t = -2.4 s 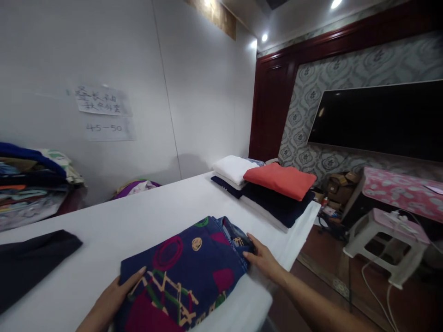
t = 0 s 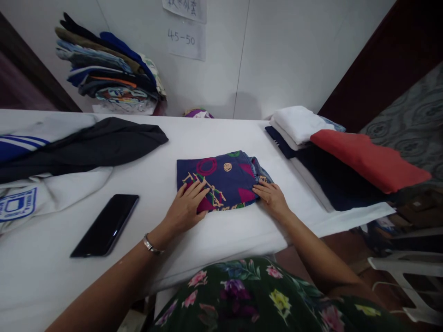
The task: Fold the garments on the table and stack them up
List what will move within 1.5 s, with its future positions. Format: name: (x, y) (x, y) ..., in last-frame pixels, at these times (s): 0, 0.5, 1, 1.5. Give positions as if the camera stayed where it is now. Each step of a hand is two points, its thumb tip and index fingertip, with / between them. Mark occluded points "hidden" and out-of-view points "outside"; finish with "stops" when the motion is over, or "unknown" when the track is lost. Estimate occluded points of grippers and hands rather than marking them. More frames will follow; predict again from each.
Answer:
left hand: (204, 209)/(211, 190) (183, 210)/(205, 194) (180, 211)/(197, 192) (195, 207)/(196, 189)
right hand: (260, 195)/(250, 190) (261, 199)/(250, 193) (254, 201)/(243, 192) (242, 177)/(242, 165)

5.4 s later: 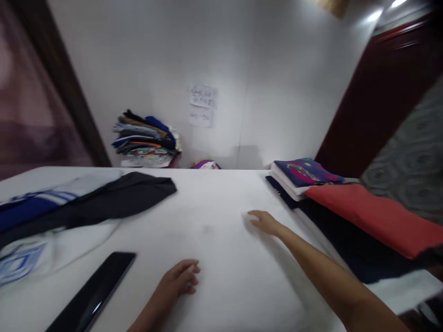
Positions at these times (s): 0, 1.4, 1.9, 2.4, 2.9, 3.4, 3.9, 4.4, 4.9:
blue and white zip jacket: (45, 201) hidden (21, 222) (229, 251) (262, 262) (265, 265) (270, 273) (256, 276) (263, 263)
right hand: (252, 220)/(247, 212) (240, 256)/(232, 246) (238, 256)/(232, 247) (264, 231)/(254, 219) (269, 229)/(264, 214) (273, 231)/(266, 217) (267, 226)/(261, 218) (243, 232)/(240, 228) (310, 216)/(309, 211)

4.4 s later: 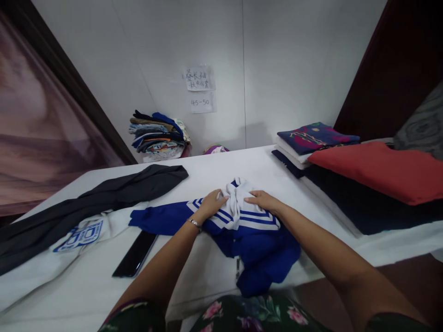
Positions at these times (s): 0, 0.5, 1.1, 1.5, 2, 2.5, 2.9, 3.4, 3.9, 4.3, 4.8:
blue and white zip jacket: (246, 229) (255, 218) (243, 206) (235, 207) (231, 208) (239, 213) (242, 209) (242, 210) (243, 210) (240, 215) (240, 216)
left hand: (226, 197)/(221, 191) (216, 196)/(211, 201) (102, 143)/(109, 148) unknown
right hand: (243, 201)/(242, 198) (307, 180)/(307, 175) (395, 137)/(391, 131) unknown

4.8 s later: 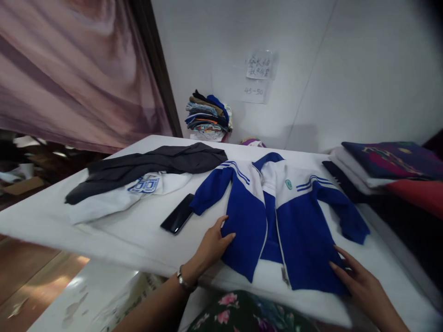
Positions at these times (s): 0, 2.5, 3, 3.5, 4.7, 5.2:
blue and white zip jacket: (276, 218) (268, 190) (273, 191) (261, 206) (270, 209) (274, 211)
left hand: (231, 235)/(227, 217) (273, 165)/(270, 165) unknown
right hand: (330, 262)/(331, 248) (268, 205)/(271, 196) (274, 198)/(278, 183) (264, 214)/(261, 204) (281, 200)/(275, 196) (275, 211)/(275, 210)

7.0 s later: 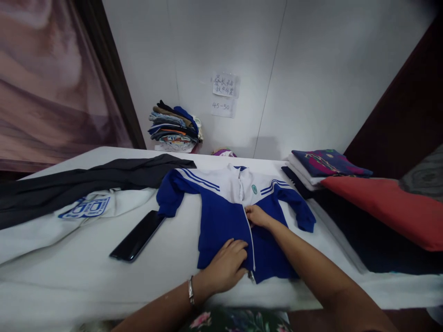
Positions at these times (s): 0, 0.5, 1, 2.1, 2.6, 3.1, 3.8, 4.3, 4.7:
blue and white zip jacket: (242, 214) (241, 215) (245, 218) (241, 217) (237, 212) (232, 212) stops
left hand: (244, 270)/(247, 265) (253, 280)/(255, 257) (253, 263)/(256, 261) (246, 248)/(248, 233) (207, 188)/(205, 192) unknown
right hand: (242, 218)/(243, 219) (243, 181)/(243, 180) (242, 173)/(240, 172) (237, 187)/(235, 184) (195, 271)/(198, 239) (185, 262)/(183, 251) (230, 174)/(232, 175) (240, 175)/(239, 173) (227, 189)/(227, 182)

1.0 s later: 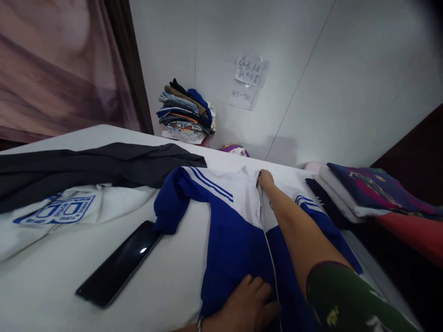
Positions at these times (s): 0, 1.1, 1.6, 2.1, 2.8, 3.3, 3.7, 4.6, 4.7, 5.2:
blue and white zip jacket: (260, 238) (260, 245) (262, 245) (256, 248) (250, 241) (253, 239) (252, 241) (248, 233) (249, 233) (272, 257)
left hand: (275, 321)/(277, 314) (279, 318)/(276, 284) (220, 197)/(217, 201) unknown
right hand: (259, 180)/(257, 177) (255, 200)/(252, 194) outside/(204, 274) (184, 320)/(183, 294) (247, 179)/(248, 181) (257, 182)/(257, 179) (242, 199)/(242, 190) (334, 243)/(338, 235) (333, 247)/(337, 241) (325, 243)/(319, 223)

